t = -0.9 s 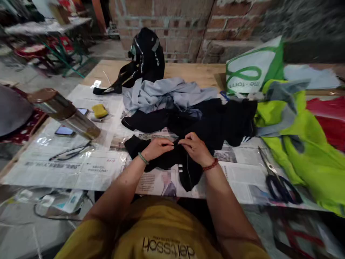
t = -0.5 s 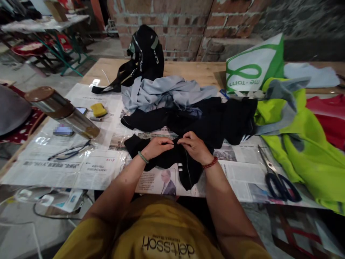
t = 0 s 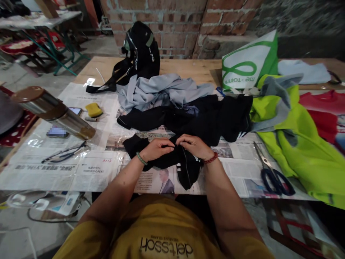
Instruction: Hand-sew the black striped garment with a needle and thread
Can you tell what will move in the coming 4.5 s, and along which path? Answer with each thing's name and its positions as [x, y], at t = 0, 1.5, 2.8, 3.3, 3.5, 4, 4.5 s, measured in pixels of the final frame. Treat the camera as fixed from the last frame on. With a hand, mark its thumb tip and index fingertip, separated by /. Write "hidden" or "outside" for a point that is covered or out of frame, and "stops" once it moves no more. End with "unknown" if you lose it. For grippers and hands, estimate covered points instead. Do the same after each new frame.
black garment with white stripes: [195, 127] [196, 124] [190, 123] [192, 126] [195, 126] [194, 127] [204, 120]
sewing needle with thread: [176, 144] [178, 144] [170, 142] [174, 143] [171, 141] [177, 142] [184, 125]
left hand: [174, 149]/[175, 149] [176, 150]/[179, 151] [171, 144]/[170, 144] stops
right hand: [180, 143]/[176, 145] [176, 139]/[179, 145] [172, 143]/[171, 145] [178, 145]/[174, 145] [174, 143]/[172, 142] [180, 142]/[178, 141] [186, 121]/[187, 124]

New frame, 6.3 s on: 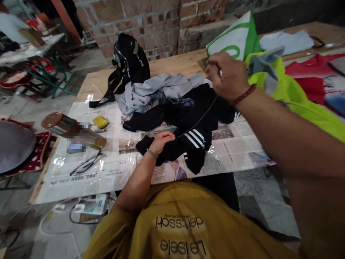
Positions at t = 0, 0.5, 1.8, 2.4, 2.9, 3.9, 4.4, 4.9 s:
sewing needle with thread: [206, 68] [183, 137] [175, 144] [175, 145] [176, 145] [175, 143] [176, 144] [171, 139]
left hand: [175, 138]/[174, 138] [174, 141]/[176, 141] [168, 144]/[170, 143] [170, 143]/[171, 144] [172, 145]/[173, 145] stops
right hand: [210, 69]/[204, 65] [185, 136]/[183, 137] [178, 148]/[175, 148] [177, 147]/[175, 148] [178, 147]/[175, 148] [177, 146]/[174, 144] [178, 144]/[178, 148] [172, 139]/[171, 142]

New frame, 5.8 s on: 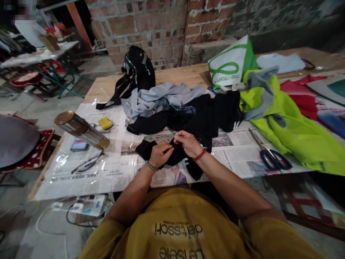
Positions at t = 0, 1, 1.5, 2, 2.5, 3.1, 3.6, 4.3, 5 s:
black garment with white stripes: [195, 123] [200, 118] [195, 126] stops
sewing needle with thread: [175, 140] [175, 127] [194, 99] [200, 77] [208, 68] [174, 138] [174, 142] stops
right hand: [174, 137]/[176, 138] [175, 126]/[176, 125] [195, 100]/[190, 99] [202, 80]/[199, 76] [211, 70]/[208, 66] [176, 135]/[175, 136] [178, 143]/[173, 142] [177, 146]/[172, 146] [176, 143]/[175, 137]

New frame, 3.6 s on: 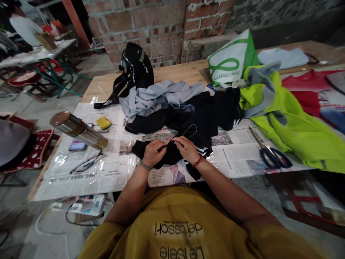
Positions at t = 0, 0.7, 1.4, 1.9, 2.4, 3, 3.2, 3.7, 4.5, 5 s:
sewing needle with thread: [172, 141] [171, 145] [172, 143] [171, 142] [171, 141] [172, 142] [167, 144] [167, 143] [169, 141] [169, 130]
right hand: [176, 142]/[171, 141] [176, 146]/[170, 146] [174, 143]/[173, 136] [172, 138]/[173, 140] [170, 139]/[172, 144] [175, 144]/[172, 139] [170, 147]/[166, 145] [169, 146]/[167, 147] [171, 144]/[168, 144] [171, 128]/[171, 130]

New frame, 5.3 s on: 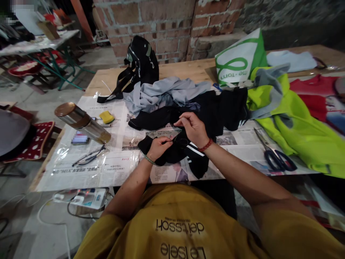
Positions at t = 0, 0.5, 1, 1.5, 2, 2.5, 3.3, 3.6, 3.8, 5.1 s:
black garment with white stripes: [204, 115] [198, 127] [198, 123] [197, 123] [204, 114] [203, 118] [203, 118] [206, 119] [204, 119] [203, 123]
sewing needle with thread: [178, 119] [189, 104] [203, 82] [209, 70] [181, 125] [194, 130] [194, 130] [194, 130] [194, 130] [240, 123]
left hand: [173, 142]/[173, 144] [173, 142]/[173, 143] [173, 143]/[173, 143] [173, 142]/[173, 143] [171, 142]/[172, 142] [167, 150]/[170, 147] [131, 172]/[132, 167] [167, 168]/[167, 156] [178, 158]/[176, 151] [185, 168]/[185, 168]
right hand: [182, 118]/[180, 118] [190, 106]/[186, 105] [205, 83]/[200, 81] [210, 75]/[208, 71] [186, 120]/[184, 119] [196, 130]/[192, 129] [195, 131]/[192, 130] [195, 131]/[191, 130] [195, 131]/[192, 130] [249, 121]/[243, 121]

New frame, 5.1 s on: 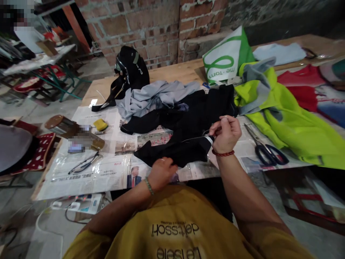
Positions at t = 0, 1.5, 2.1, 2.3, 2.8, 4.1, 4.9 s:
sewing needle with thread: [218, 121] [197, 139] [220, 152] [212, 162] [178, 178] [175, 167] [178, 149]
left hand: [174, 168]/[175, 168] [162, 143]/[167, 138] [164, 180]/[162, 181] [168, 178]/[168, 171] [169, 176]/[173, 173] [164, 167]/[166, 166] [125, 169]/[117, 159]
right hand: [225, 118]/[221, 120] [201, 138]/[198, 138] [226, 148]/[224, 145] [215, 166]/[213, 163] [183, 182]/[179, 181] [180, 176]/[173, 176] [181, 149]/[178, 150]

